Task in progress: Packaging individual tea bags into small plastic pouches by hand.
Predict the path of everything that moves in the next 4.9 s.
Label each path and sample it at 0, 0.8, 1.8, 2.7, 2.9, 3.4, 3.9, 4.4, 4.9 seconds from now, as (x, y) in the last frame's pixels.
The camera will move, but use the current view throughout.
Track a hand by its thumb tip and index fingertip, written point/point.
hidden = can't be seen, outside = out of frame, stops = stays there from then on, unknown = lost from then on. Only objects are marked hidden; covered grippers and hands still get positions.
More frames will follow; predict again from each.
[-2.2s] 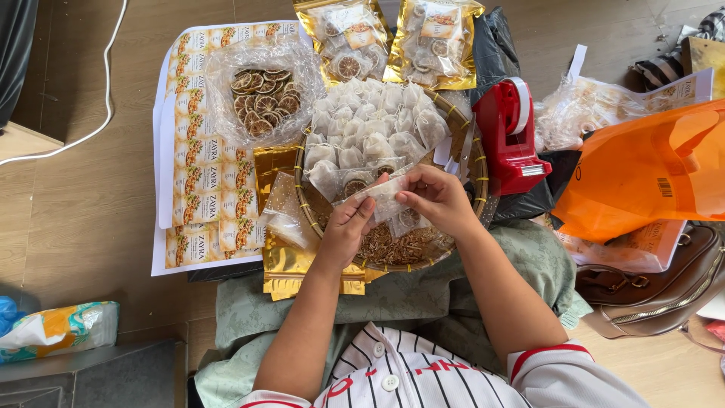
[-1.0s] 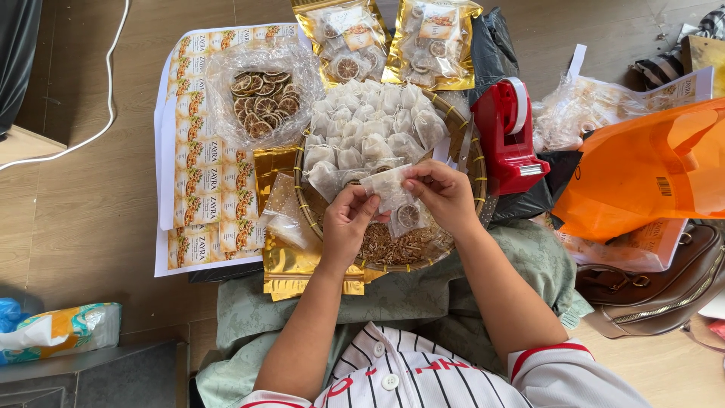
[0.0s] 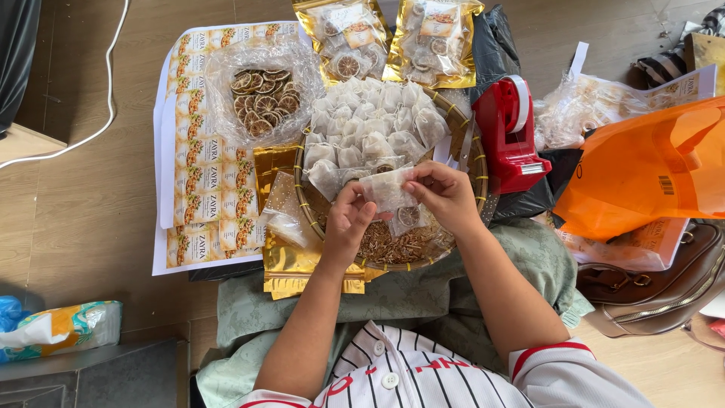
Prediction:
right hand: (405, 186)/(405, 182) (396, 202)/(399, 198) (399, 192)/(401, 190) (402, 194)/(402, 190) (395, 200)/(397, 190) (400, 195)/(401, 192) (418, 174)/(410, 161) (396, 199)/(399, 192) (400, 193)/(400, 190)

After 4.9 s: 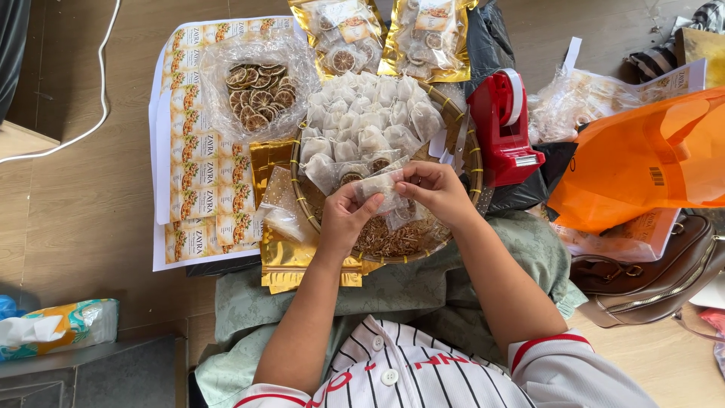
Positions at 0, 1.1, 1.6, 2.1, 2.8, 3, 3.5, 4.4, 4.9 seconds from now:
strip of clear tape: hidden hidden hidden (524, 122) (524, 167) (529, 166) (498, 184) (384, 187) hidden
right hand: (397, 187)/(397, 184) (546, 140)/(544, 141) (521, 139)/(518, 140) (532, 123)/(527, 130) (527, 169)/(520, 175) (525, 165)/(520, 176) (503, 183)/(500, 193) (393, 201)/(397, 198) (392, 197)/(399, 195)

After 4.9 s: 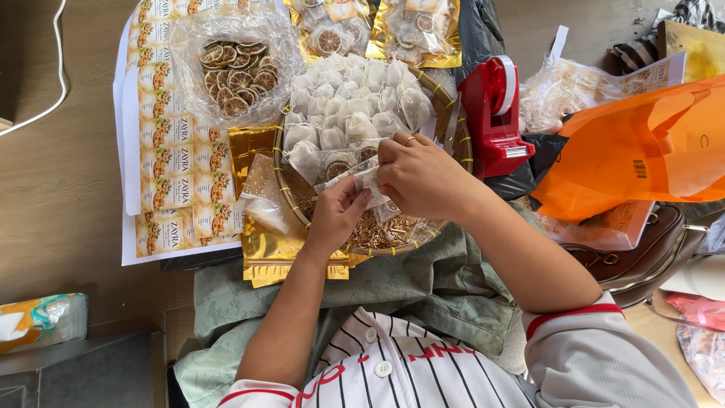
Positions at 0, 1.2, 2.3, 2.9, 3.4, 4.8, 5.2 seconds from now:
clear pouch with tea bag and citrus slice: (368, 182) (365, 183) (375, 182) (377, 181) (375, 182) (363, 205) (354, 206)
left hand: (369, 194)/(375, 187) (368, 196)/(375, 181) (366, 187)/(369, 177) (358, 188)/(364, 176) (369, 192)/(370, 179) (352, 215)/(357, 196) (341, 210)/(341, 189)
right hand: (384, 191)/(391, 188) (382, 185)/(390, 185) (396, 188)/(402, 188) (407, 167)/(404, 155) (392, 188)/(393, 176) (372, 211)/(379, 170) (369, 209)/(368, 188)

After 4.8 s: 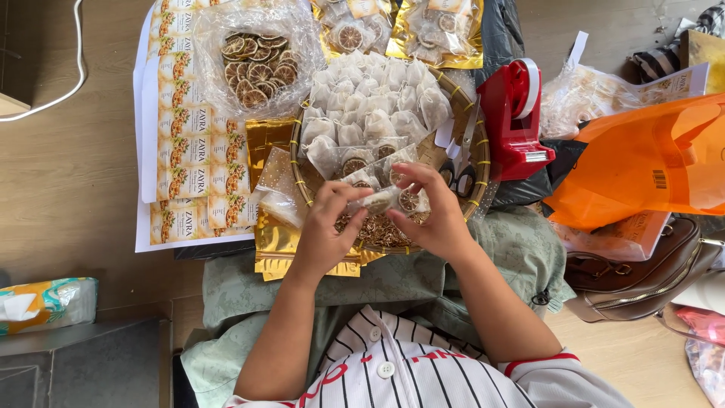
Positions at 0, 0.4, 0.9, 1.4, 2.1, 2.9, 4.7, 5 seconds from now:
clear pouch with tea bag and citrus slice: (377, 202) (368, 202) (366, 199) (367, 200) (360, 201) stops
empty clear dotted pouch: hidden hidden hidden hidden (276, 177) (276, 195) (391, 168) (388, 167)
left hand: (366, 211)/(373, 192) (355, 206)/(357, 184) (366, 210)/(355, 180) (367, 214)/(357, 183) (241, 203)/(243, 173) (249, 202)/(252, 184) unknown
right hand: (388, 208)/(398, 167) (384, 206)/(385, 184) (380, 214)/(376, 171) (380, 213)/(373, 179) (336, 159)/(315, 155) (280, 180)/(276, 177) (402, 158)/(415, 147) (401, 162)/(413, 146)

